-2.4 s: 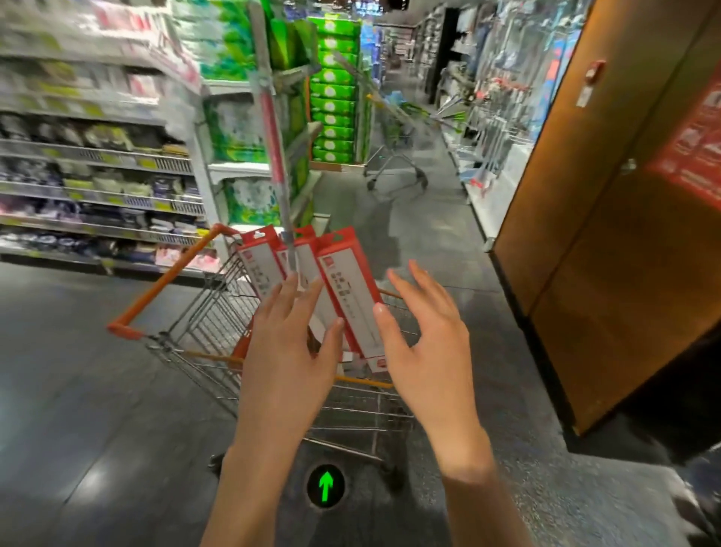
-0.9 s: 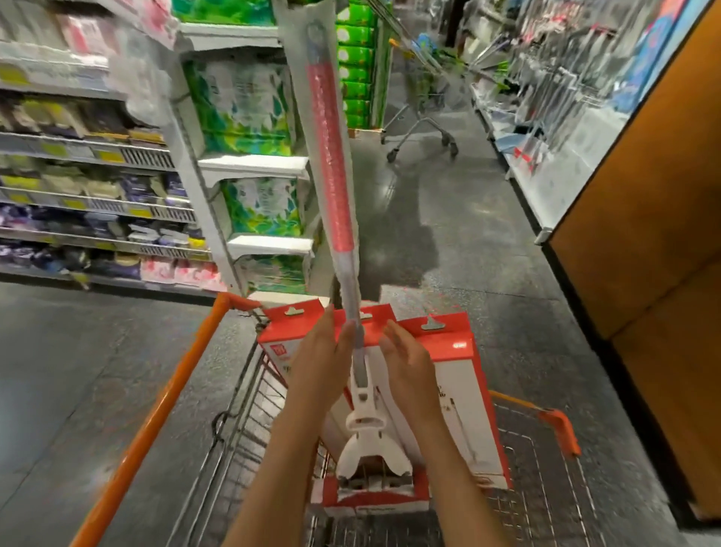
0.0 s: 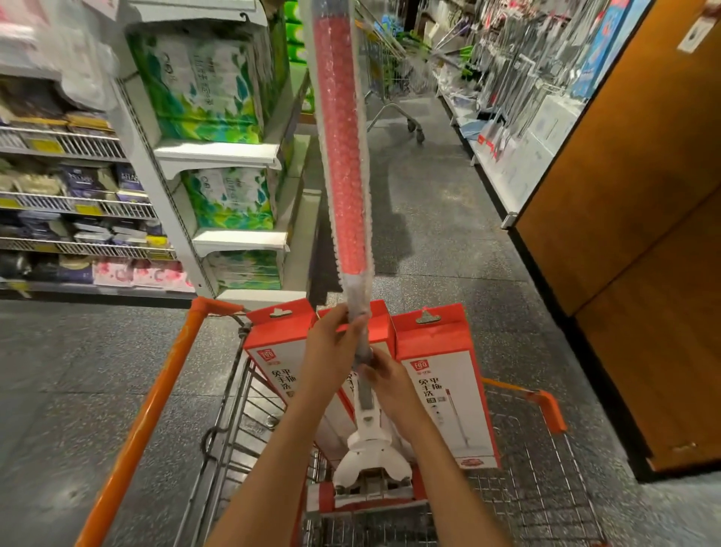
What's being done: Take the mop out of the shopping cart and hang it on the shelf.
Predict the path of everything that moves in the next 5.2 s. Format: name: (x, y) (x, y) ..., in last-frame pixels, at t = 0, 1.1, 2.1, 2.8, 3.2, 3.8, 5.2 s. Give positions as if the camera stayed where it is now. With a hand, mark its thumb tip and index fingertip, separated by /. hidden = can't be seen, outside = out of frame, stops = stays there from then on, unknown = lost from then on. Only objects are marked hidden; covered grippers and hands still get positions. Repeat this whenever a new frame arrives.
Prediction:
sponge mop with white Y-shaped head and red-grey handle: (363, 361) outside hidden hidden hidden hidden hidden
left hand: (364, 314)/(369, 317) outside outside outside unknown
right hand: (357, 369)/(351, 356) outside unknown

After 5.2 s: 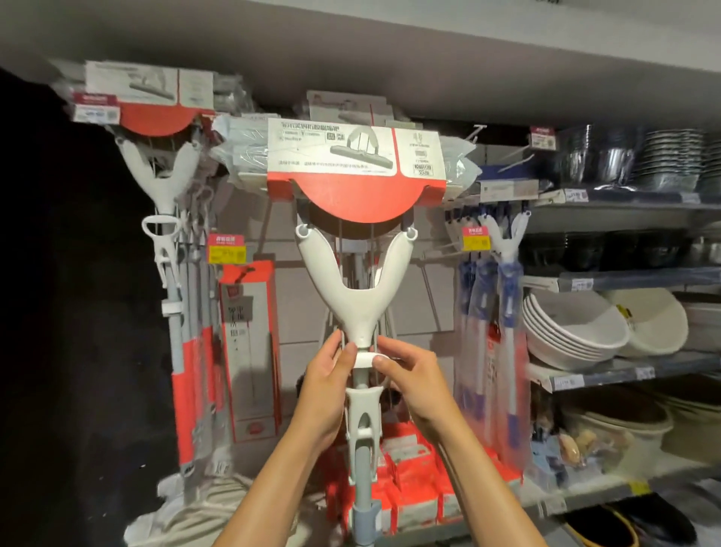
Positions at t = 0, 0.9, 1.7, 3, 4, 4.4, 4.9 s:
sponge mop with white Y-shaped head and red-grey handle: (363, 440) (411, 307) (371, 249) (369, 227) (372, 224) (370, 229) (370, 236)
left hand: (355, 346)/(363, 332) (396, 250)/(391, 233) (366, 191)/(371, 181) (366, 172)/(371, 166) (368, 168)/(378, 166) (365, 180)/(372, 172) (367, 185)/(372, 184)
right hand: (374, 360)/(374, 336) (408, 252)/(407, 237) (377, 196)/(373, 191) (375, 176)/(371, 174) (377, 175)/(370, 173) (375, 185)/(368, 181) (378, 158)/(372, 164)

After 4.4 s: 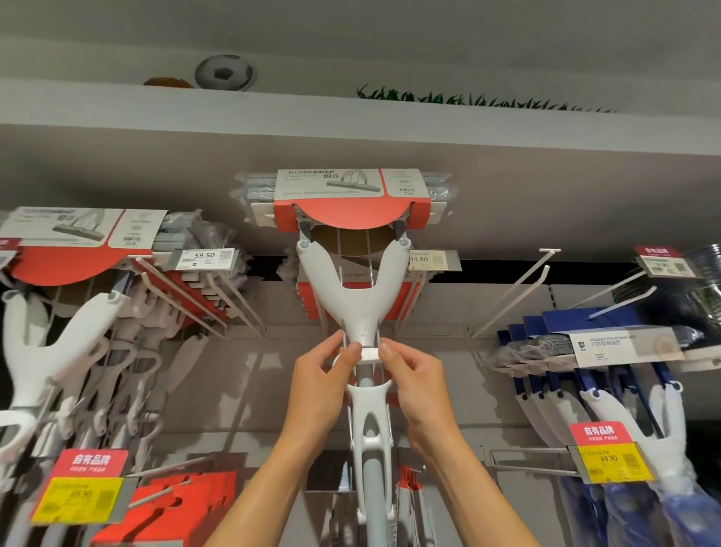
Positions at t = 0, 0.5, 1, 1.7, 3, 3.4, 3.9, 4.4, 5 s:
sponge mop with white Y-shaped head and red-grey handle: (372, 440) (373, 450) (372, 434) (360, 438) (384, 438) (381, 435) (383, 436) (388, 451) (380, 467)
left hand: (358, 337)/(369, 322) (365, 347)/(374, 344) (344, 298)/(351, 304) (329, 305)/(339, 311) (362, 311)/(366, 314) (365, 307)/(367, 315) (359, 315)/(362, 332) (359, 332)/(365, 341) (356, 355)/(361, 359)
right hand: (381, 345)/(368, 338) (386, 300)/(379, 310) (381, 293)/(377, 298) (367, 301)/(361, 306) (395, 310)/(390, 312) (391, 312)/(385, 317) (388, 316)/(385, 322) (387, 326)/(386, 333) (387, 351)/(382, 354)

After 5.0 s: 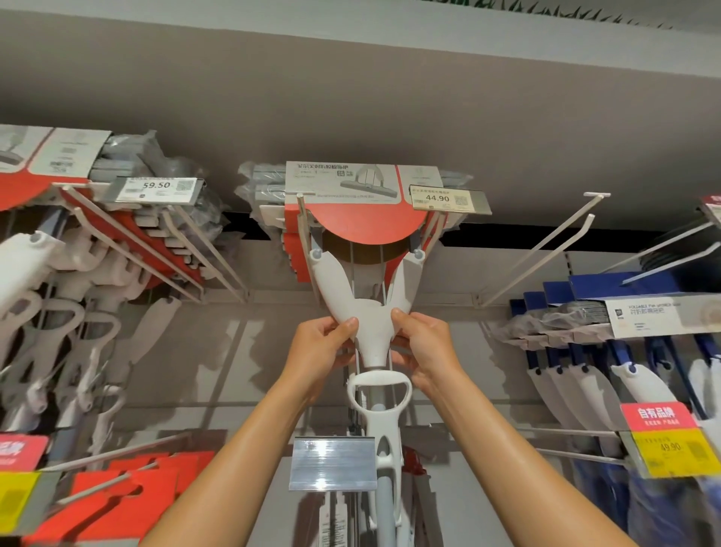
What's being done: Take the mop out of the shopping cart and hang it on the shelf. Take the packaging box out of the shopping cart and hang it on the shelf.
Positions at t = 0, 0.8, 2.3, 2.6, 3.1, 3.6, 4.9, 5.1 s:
sponge mop with white Y-shaped head and red-grey handle: (384, 457) (387, 484) outside stops
left hand: (354, 320)/(360, 325) (333, 313)/(343, 310) unknown
right hand: (391, 316)/(385, 320) (407, 317)/(417, 295) unknown

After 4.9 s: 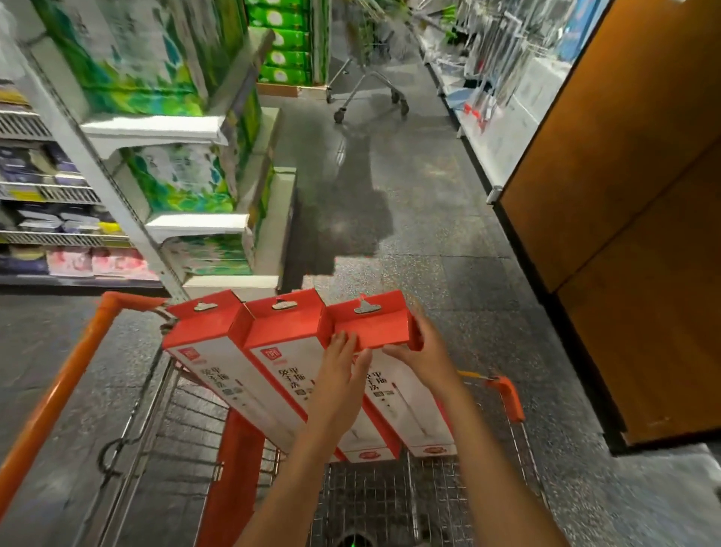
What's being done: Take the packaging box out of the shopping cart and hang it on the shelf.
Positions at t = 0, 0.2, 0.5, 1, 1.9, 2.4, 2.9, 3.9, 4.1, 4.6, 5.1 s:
tall red and white packaging box: (397, 378) (396, 380) (417, 396) (480, 439) hidden hidden hidden hidden hidden hidden hidden
left hand: (366, 348)/(351, 328) (367, 352)/(353, 332) (391, 367)/(371, 330) (471, 392)/(447, 342) unknown
right hand: (379, 349)/(404, 308) (381, 354)/(401, 315) (421, 376)/(444, 338) (538, 426)/(568, 374) unknown

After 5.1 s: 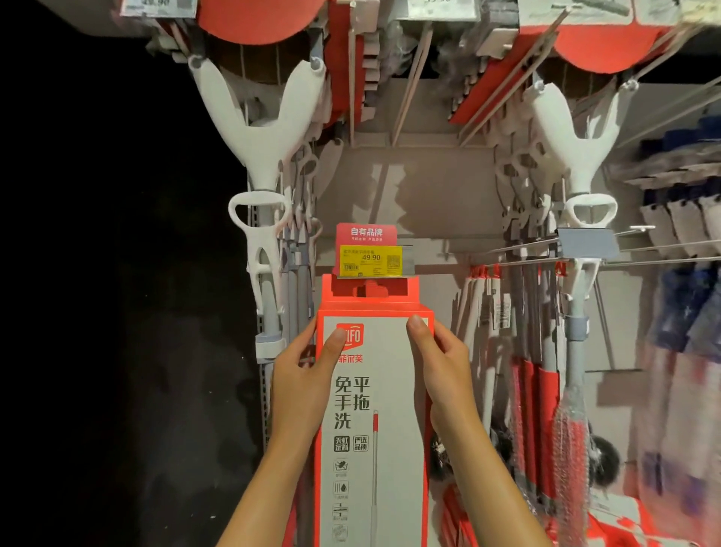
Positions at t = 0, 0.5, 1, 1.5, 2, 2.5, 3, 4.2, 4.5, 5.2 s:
tall red and white packaging box: (373, 423) (382, 413) (374, 407) (374, 400) (369, 404) (373, 412) (366, 422) (366, 422) hidden hidden
left hand: (340, 331)/(338, 320) (350, 334)/(345, 319) (347, 317)/(343, 312) (346, 314)/(349, 313) (342, 321)/(349, 316) (346, 326)/(351, 326) (354, 418)/(328, 371) unknown
right hand: (411, 314)/(395, 312) (423, 307)/(408, 303) (411, 303)/(396, 306) (402, 300)/(391, 304) (398, 303)/(396, 296) (399, 321)/(398, 308) (396, 405)/(417, 368) unknown

